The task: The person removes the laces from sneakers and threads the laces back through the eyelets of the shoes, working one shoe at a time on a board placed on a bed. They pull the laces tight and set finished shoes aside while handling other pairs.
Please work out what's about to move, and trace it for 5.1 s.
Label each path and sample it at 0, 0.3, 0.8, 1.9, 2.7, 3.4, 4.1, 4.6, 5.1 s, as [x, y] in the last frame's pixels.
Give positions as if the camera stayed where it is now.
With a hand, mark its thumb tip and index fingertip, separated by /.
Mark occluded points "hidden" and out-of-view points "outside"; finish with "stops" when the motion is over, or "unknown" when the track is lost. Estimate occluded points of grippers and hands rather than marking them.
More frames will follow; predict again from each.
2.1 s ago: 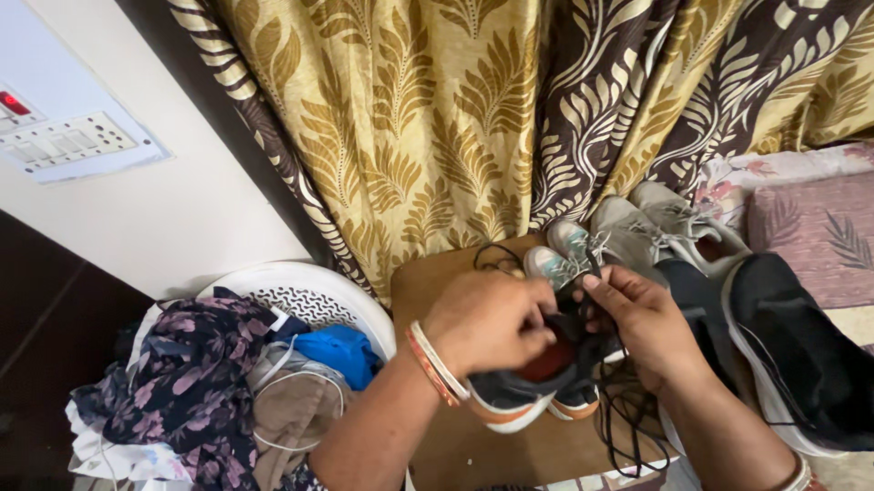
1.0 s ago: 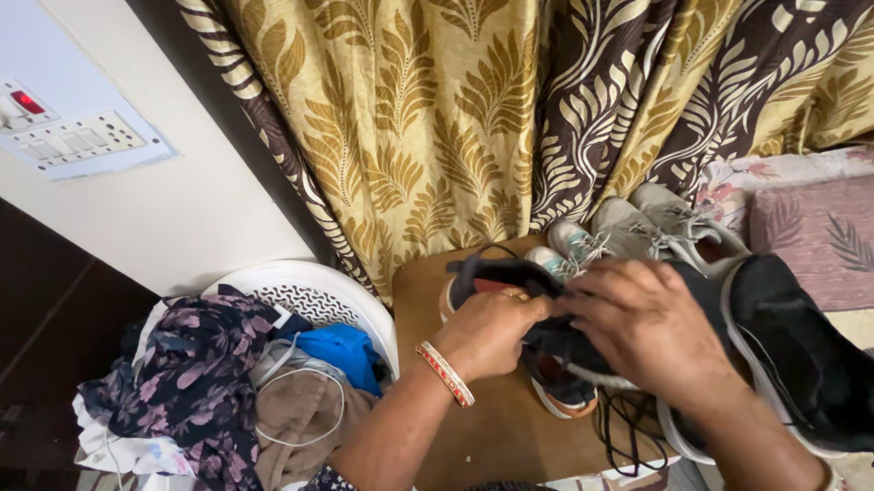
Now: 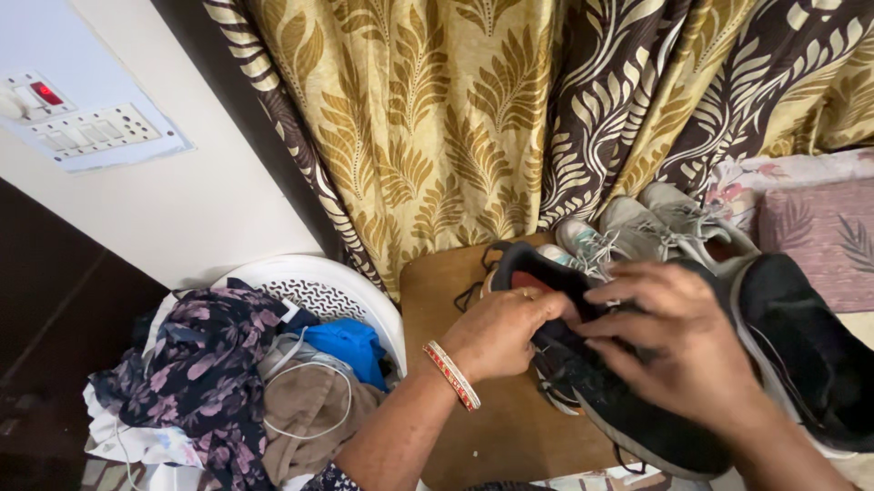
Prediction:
black sneaker with orange insole: [601, 361] [597, 362] [575, 334] [576, 308] [597, 263] [593, 268] [586, 262] [581, 259] [589, 257]
black shoelace: [587, 355] [589, 353] [586, 341] [593, 297] [601, 263] [604, 263] [596, 261] [590, 265] [624, 277]
left hand: [534, 342]/[571, 321] [529, 340]/[565, 314] [529, 349]/[558, 336] [542, 315]/[538, 291] [536, 302]/[530, 297] [545, 297]/[528, 309] [539, 292]/[526, 304] [530, 292]/[527, 295] [516, 281]/[507, 284]
right hand: [603, 342]/[596, 326] [618, 304]/[621, 296] [583, 334]/[608, 304] [578, 322]/[606, 277] [586, 293]/[598, 286] [603, 293]/[609, 285] [600, 296]/[588, 279] [611, 282]/[606, 248] [763, 223]/[776, 217]

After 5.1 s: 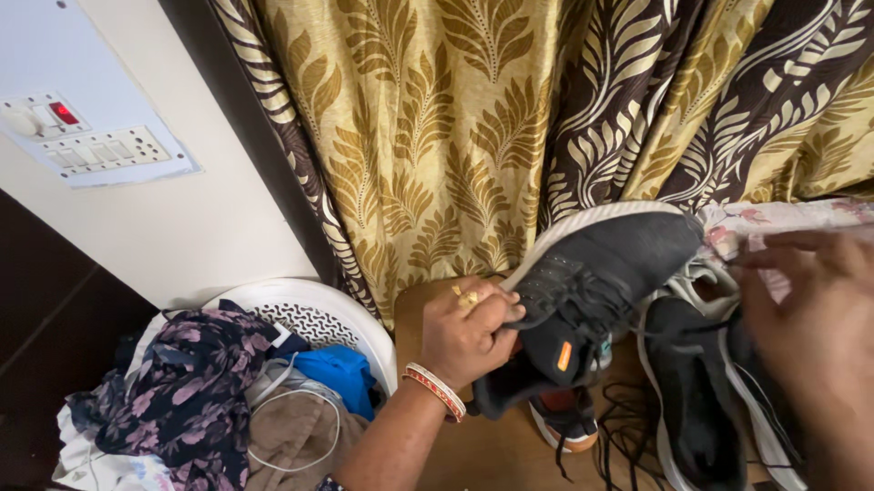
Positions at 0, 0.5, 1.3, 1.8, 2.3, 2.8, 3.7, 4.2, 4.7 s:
black sneaker with orange insole: [584, 293] [584, 300] [573, 321] [558, 352] [559, 354] [564, 366] [570, 337] [579, 295] [598, 289]
black shoelace: [617, 314] [593, 298] [583, 300] [582, 319] [544, 310] [574, 339] [583, 310] [590, 281] [605, 297]
left hand: [512, 314]/[504, 316] [520, 310]/[513, 298] [536, 325]/[519, 310] [572, 336]/[565, 327] [484, 282]/[481, 263] [566, 351]/[560, 332] [557, 326]/[527, 271] [522, 312]/[516, 284] [518, 325]/[529, 303]
right hand: [749, 266]/[761, 261] [588, 351]/[620, 350] [604, 359]/[622, 371] [587, 369]/[609, 374] [607, 372]/[629, 366] [597, 378]/[623, 377] [625, 357]/[653, 375] [592, 362]/[625, 382] [596, 338]/[599, 328]

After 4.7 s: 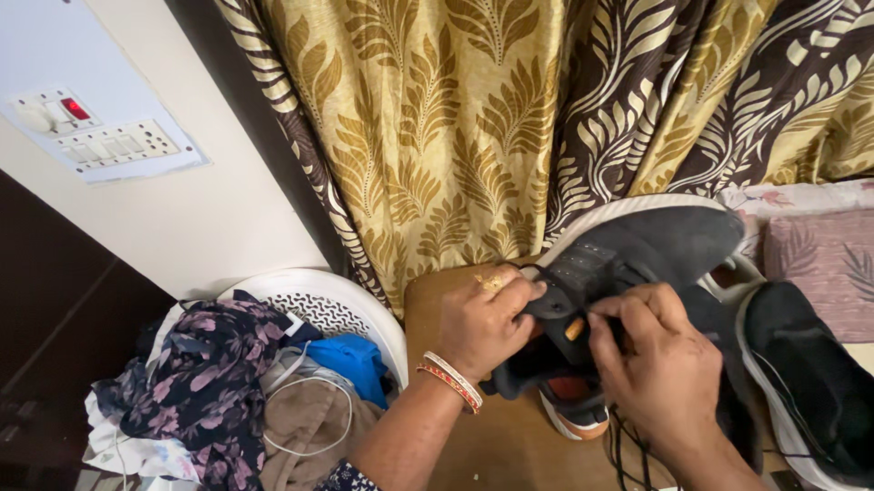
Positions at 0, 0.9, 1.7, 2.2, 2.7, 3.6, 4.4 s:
black sneaker with orange insole: [608, 276] [597, 289] [576, 303] [591, 328] [591, 364] [582, 300] [570, 275]
black shoelace: [615, 284] [604, 292] [617, 300] [633, 296] [599, 364] [592, 296] [579, 279]
left hand: [527, 313]/[537, 291] [519, 317]/[530, 299] [502, 306]/[511, 303] [516, 313]/[530, 305] [516, 329]/[527, 318] [506, 305]/[511, 290] [500, 297]/[500, 277]
right hand: [606, 325]/[609, 315] [593, 327]/[605, 307] [722, 291]/[705, 323] [790, 252]/[751, 262] [660, 249]/[675, 228] [574, 351]/[599, 335] [611, 349]/[637, 317]

